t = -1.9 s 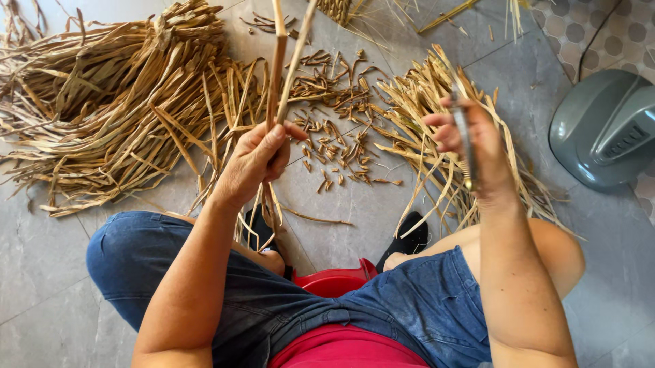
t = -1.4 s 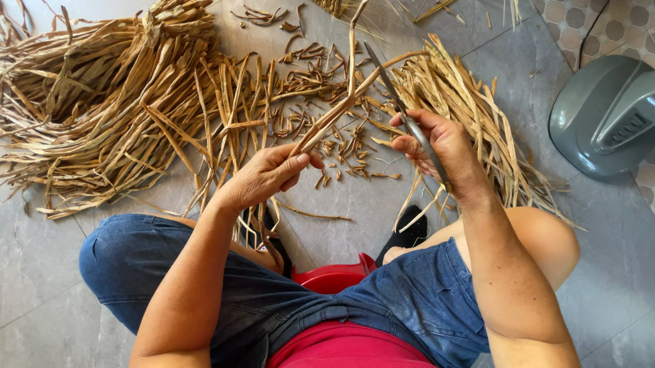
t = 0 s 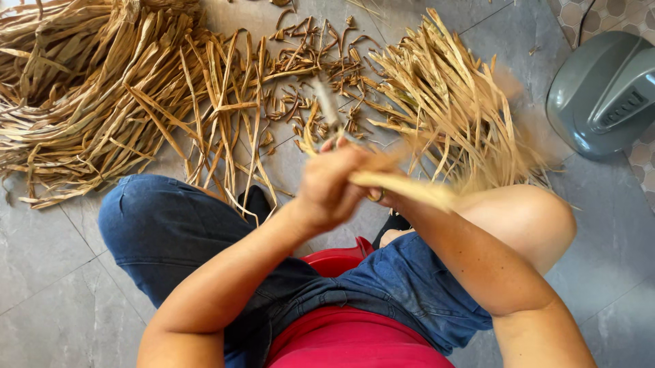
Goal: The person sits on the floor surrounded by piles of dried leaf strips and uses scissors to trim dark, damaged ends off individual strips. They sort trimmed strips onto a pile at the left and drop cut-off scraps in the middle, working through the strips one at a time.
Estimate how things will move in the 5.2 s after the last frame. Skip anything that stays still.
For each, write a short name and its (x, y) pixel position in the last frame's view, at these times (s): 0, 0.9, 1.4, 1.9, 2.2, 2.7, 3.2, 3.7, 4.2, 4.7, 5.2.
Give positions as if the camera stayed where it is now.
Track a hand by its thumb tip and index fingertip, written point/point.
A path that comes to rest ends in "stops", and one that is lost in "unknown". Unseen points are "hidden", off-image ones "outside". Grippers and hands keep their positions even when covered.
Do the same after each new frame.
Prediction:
large metal scissors: (333, 118) (521, 94) (467, 85) (406, 93) (338, 110) (367, 76) (338, 139) (356, 112) (412, 62) (402, 69) (350, 113)
small bunch of dried leaf strips: (384, 179) (493, 78) hidden hidden hidden hidden hidden hidden hidden hidden hidden
small bunch of dried leaf strips: hidden hidden (256, 144) (291, 129) (288, 140) (354, 111) (304, 105) (284, 116) (350, 124) (333, 126) (309, 135)
left hand: (372, 178)/(372, 167) (324, 189)/(325, 172) (266, 156)/(259, 143) (287, 107)/(287, 106) (293, 132)/(286, 117) (347, 167)/(346, 152) (296, 76)/(296, 57) (274, 94)/(283, 63) (344, 136)/(366, 125) (357, 130)/(341, 115) (318, 106)/(325, 100)
right hand: (347, 138)/(322, 146) (530, 110)/(534, 85) (487, 110)/(485, 80) (400, 120)/(406, 88) (343, 137)/(347, 111) (355, 111)/(363, 85) (328, 165)/(330, 141) (342, 136)/(346, 120) (372, 92)/(394, 65) (366, 99)/(384, 73) (333, 154)/(351, 102)

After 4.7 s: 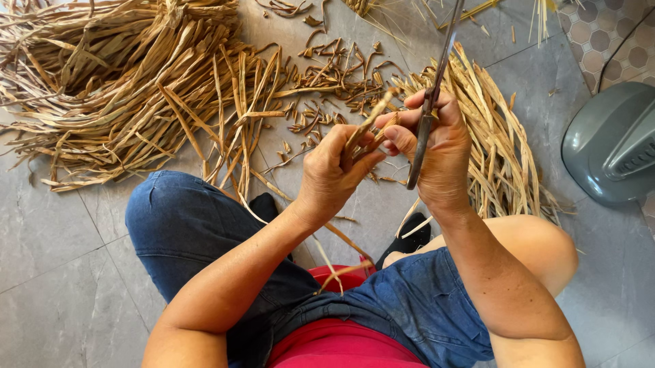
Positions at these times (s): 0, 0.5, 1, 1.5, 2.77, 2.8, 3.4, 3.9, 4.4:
large metal scissors: (430, 102) (373, 137) (368, 137) (425, 111) (396, 143) (396, 143) (384, 129) (501, 97) (384, 175)
small bunch of dried leaf strips: (356, 148) (331, 153) (335, 149) (350, 141) (328, 153) (329, 153) (333, 151) (445, 110) (297, 131)
left hand: (379, 154)/(365, 139) (344, 127)/(350, 122) (346, 130)/(350, 129) (363, 141)/(361, 140) (341, 130)/(344, 139) (343, 132)/(344, 141) (348, 128)/(345, 132) (370, 146)/(396, 163) (257, 82)/(278, 66)
right hand: (391, 126)/(411, 104) (352, 174)/(375, 126) (347, 170)/(362, 137) (378, 135)/(403, 106) (388, 179)/(386, 140) (387, 179)/(384, 142) (361, 164)/(369, 130) (439, 111)/(464, 88) (372, 210)/(365, 184)

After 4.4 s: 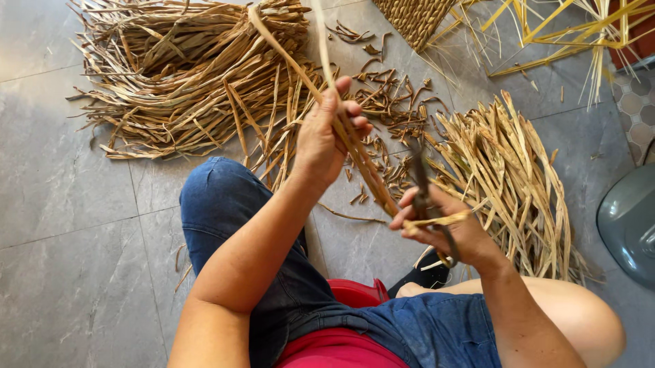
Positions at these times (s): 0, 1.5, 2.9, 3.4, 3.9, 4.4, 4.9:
large metal scissors: (425, 199) (445, 151) (574, 180) (559, 171) (531, 155) (509, 151) (514, 135)
small bunch of dried leaf strips: (353, 143) (381, 159) (593, 205) (550, 200) hidden hidden hidden
small bunch of dried leaf strips: hidden hidden hidden hidden (287, 134) (301, 134) (286, 109)
left hand: (327, 93)/(346, 83) (382, 168)/(390, 171) (411, 240)/(424, 230) (349, 190)/(348, 177) (279, 134)/(264, 115) (299, 145)/(288, 135) (296, 103)/(282, 103)
right hand: (408, 230)/(404, 204) (429, 173)/(430, 161) (578, 190)/(580, 173) (548, 189)/(568, 170) (527, 175)/(537, 153) (511, 168)/(525, 143) (519, 157)/(529, 130)

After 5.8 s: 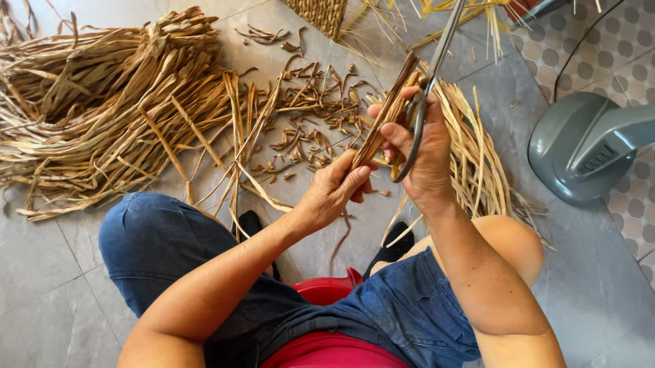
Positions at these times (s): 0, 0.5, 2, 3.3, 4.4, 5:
large metal scissors: (426, 92) (395, 131) (423, 121) (355, 138) (368, 138) (400, 116)
small bunch of dried leaf strips: (370, 143) (359, 144) (350, 150) (315, 150) (325, 157) (347, 157)
left hand: (365, 169)/(375, 167) (365, 163)/(367, 135) (359, 159)/(357, 138) (321, 121)/(323, 118) (333, 132)/(333, 134) (363, 157)/(358, 149)
right hand: (386, 126)/(404, 95) (361, 147)/(383, 129) (377, 137)/(403, 116) (332, 176)/(352, 127) (343, 154)/(353, 145) (359, 137)/(384, 112)

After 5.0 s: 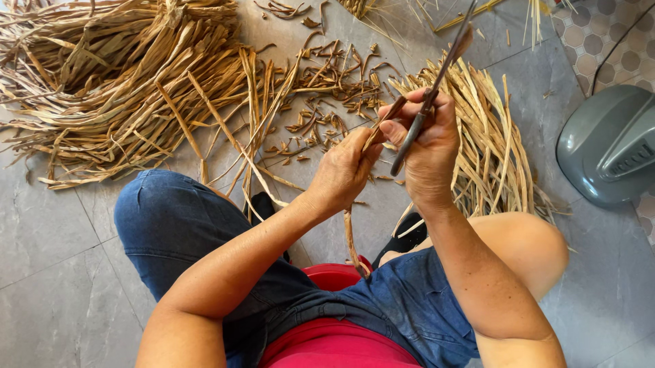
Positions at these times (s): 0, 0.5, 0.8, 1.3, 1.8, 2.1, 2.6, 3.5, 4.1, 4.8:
large metal scissors: (428, 104) (467, 91) (444, 102) (429, 109) (433, 107) (432, 108) (433, 110) (369, 133) (372, 136) (396, 120)
small bunch of dried leaf strips: (366, 145) (371, 165) (368, 148) (365, 152) (364, 154) (359, 155) (362, 151) (337, 137) stops
left hand: (383, 145)/(378, 137) (362, 127)/(359, 126) (387, 158)/(376, 136) (372, 139)/(380, 136) (371, 139)/(381, 137) (374, 146)/(370, 138) (378, 145)/(380, 138) (342, 113)/(342, 109) (342, 111)/(342, 108) (352, 115)/(355, 115)
right hand: (382, 125)/(411, 99) (420, 126)/(428, 98) (395, 128)/(409, 102) (385, 129)/(407, 102) (391, 126)/(407, 102) (390, 129)/(410, 102) (390, 129)/(409, 103) (347, 168)/(360, 132) (349, 157)/(359, 148) (364, 142)/(375, 131)

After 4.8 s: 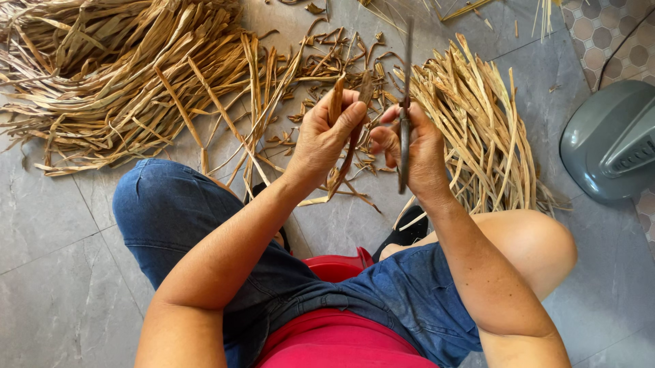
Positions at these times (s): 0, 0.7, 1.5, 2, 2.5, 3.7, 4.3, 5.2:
large metal scissors: (405, 110) (477, 94) (363, 212) (395, 133) (403, 116) (416, 120) (511, 151) (460, 143)
small bunch of dried leaf strips: (346, 131) (427, 104) (269, 137) (302, 136) (305, 139) (412, 168) (496, 141) hidden
left hand: (360, 104)/(362, 105) (372, 115)/(385, 137) (244, 66)/(263, 66) (321, 117)/(326, 116) (327, 126)/(327, 121) (427, 237)/(451, 230) (343, 216)/(350, 199) (249, 128)/(248, 130)
right hand: (372, 133)/(383, 121) (422, 97)/(444, 84) (371, 228)/(355, 204) (379, 165)/(385, 128) (392, 139)/(387, 119) (391, 142)/(395, 124) (514, 167)/(513, 146) (471, 163)/(466, 130)

